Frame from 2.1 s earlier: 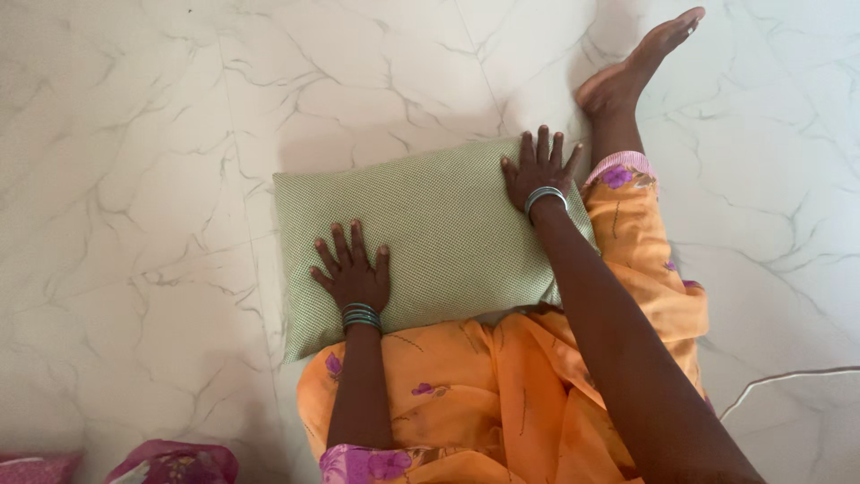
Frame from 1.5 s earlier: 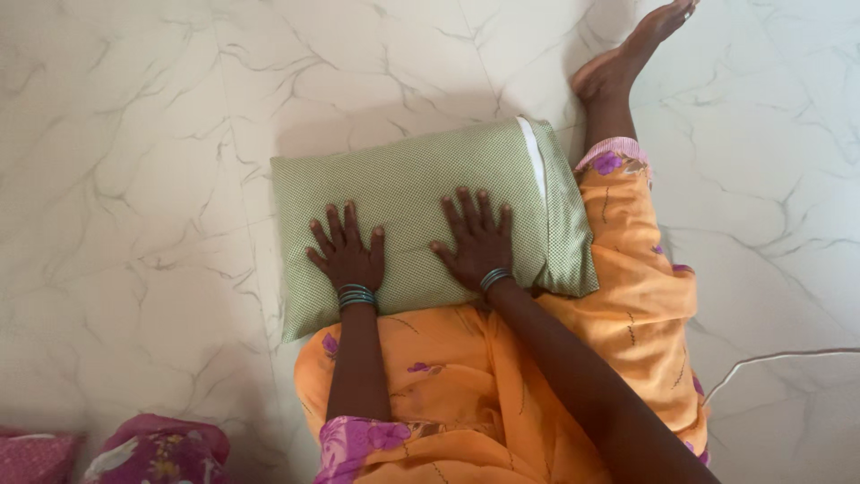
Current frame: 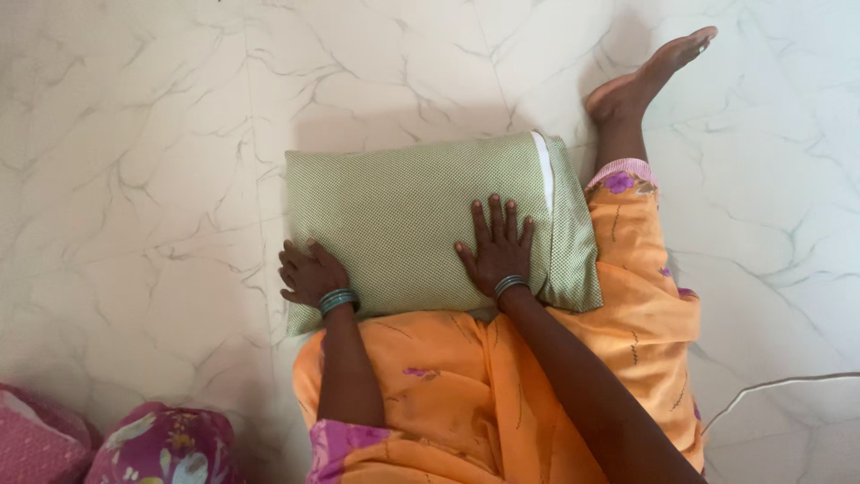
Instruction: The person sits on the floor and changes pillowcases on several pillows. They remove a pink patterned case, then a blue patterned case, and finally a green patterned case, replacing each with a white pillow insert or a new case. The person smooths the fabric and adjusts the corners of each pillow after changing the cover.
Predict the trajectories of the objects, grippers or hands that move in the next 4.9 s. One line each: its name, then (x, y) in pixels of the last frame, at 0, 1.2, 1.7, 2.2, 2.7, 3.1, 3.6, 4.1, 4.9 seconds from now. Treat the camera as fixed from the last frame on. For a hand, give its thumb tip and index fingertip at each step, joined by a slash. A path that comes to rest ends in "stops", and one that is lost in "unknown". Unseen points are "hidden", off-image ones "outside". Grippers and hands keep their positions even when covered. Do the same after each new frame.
left hand: (317, 235)/(288, 237) (398, 219)/(361, 197) (402, 218)/(363, 196) (404, 219)/(365, 198) (406, 221)/(369, 200) (404, 223)/(370, 200) (407, 226)/(373, 202) (417, 234)/(377, 204) (416, 234)/(383, 207)
right hand: (458, 244)/(478, 202) (394, 225)/(403, 180) (482, 149)/(510, 130) (436, 255)/(444, 212) (500, 229)/(525, 193) (494, 225)/(521, 191) (448, 230)/(470, 190) (419, 216)/(446, 178) (477, 189)/(517, 160)

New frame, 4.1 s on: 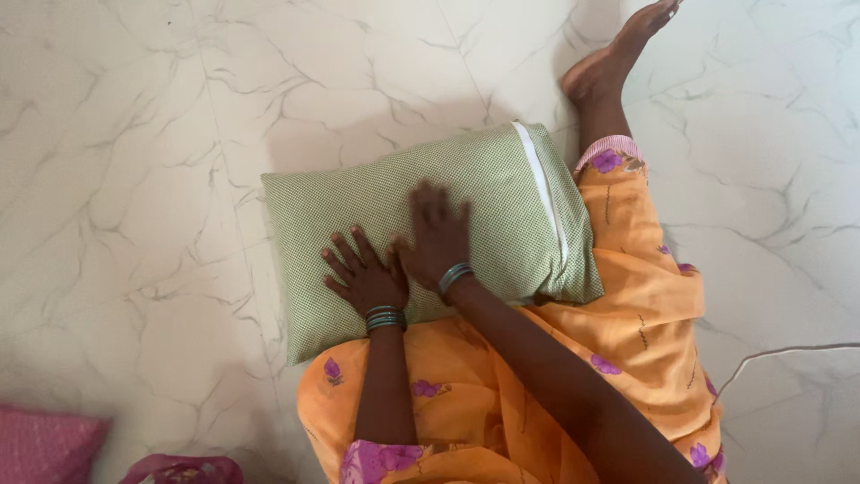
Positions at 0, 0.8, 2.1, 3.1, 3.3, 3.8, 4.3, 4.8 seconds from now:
green checked pillow: (427, 234) (427, 234) (427, 234) (427, 234) (427, 234) (427, 234) (420, 239) (416, 212)
left hand: (398, 251)/(352, 226) (397, 251)/(360, 228) (372, 259)/(341, 237) (375, 257)/(346, 232) (379, 261)/(352, 236) (379, 258)/(351, 234) (310, 288)/(267, 304) (320, 266)/(282, 275)
right hand: (397, 235)/(419, 191) (453, 197)/(489, 162) (424, 280)/(432, 234) (426, 272)/(434, 223) (409, 228)/(416, 183) (503, 203)/(527, 169) (514, 310)/(518, 227) (518, 241)/(514, 187)

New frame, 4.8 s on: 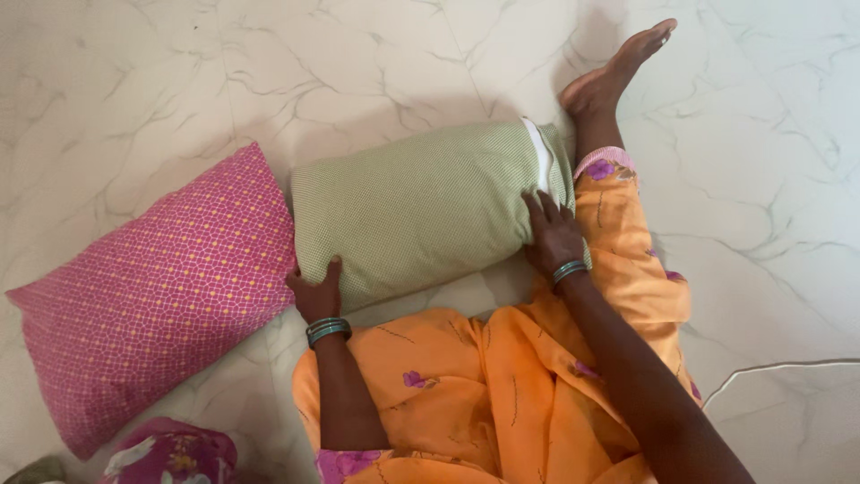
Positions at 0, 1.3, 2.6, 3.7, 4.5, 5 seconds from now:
green checked pillow: (430, 212) (428, 132) (449, 228) stops
left hand: (336, 261)/(299, 269) (343, 252)/(334, 245) (393, 250)/(359, 222) (371, 235)/(342, 215) stops
right hand: (527, 244)/(525, 191) (474, 159)/(463, 133) (483, 195)/(511, 157) (407, 192)/(420, 159) (432, 243)/(451, 203) (499, 229)/(538, 197)

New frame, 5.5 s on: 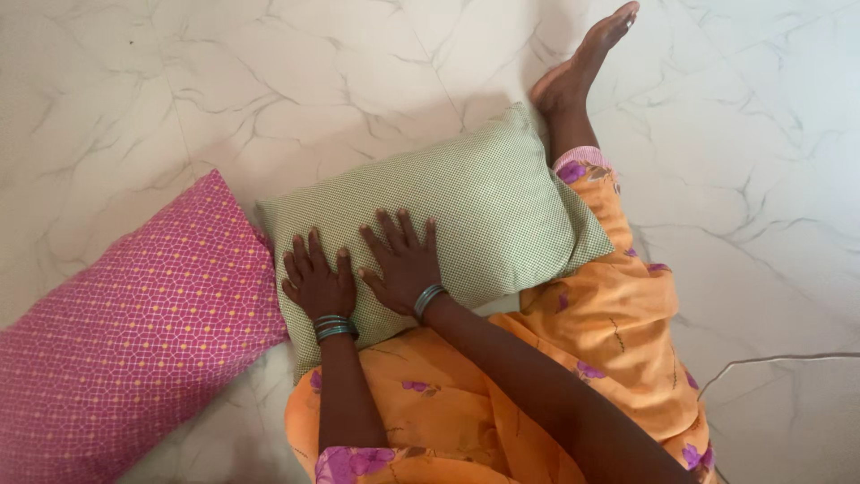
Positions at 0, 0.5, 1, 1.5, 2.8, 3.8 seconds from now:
green checked pillow: (422, 231) (422, 231) (423, 229) (413, 225) (397, 170) (400, 189)
left hand: (346, 249)/(312, 230) (348, 248)/(313, 229) (315, 287)/(268, 299) (259, 294)/(224, 285) (345, 266)/(332, 254) (301, 262)/(287, 257)
right hand: (367, 264)/(375, 217) (471, 181)/(499, 150) (482, 297)/(492, 232) (499, 204)/(492, 172) (547, 208)/(548, 177) (496, 194)/(487, 173)

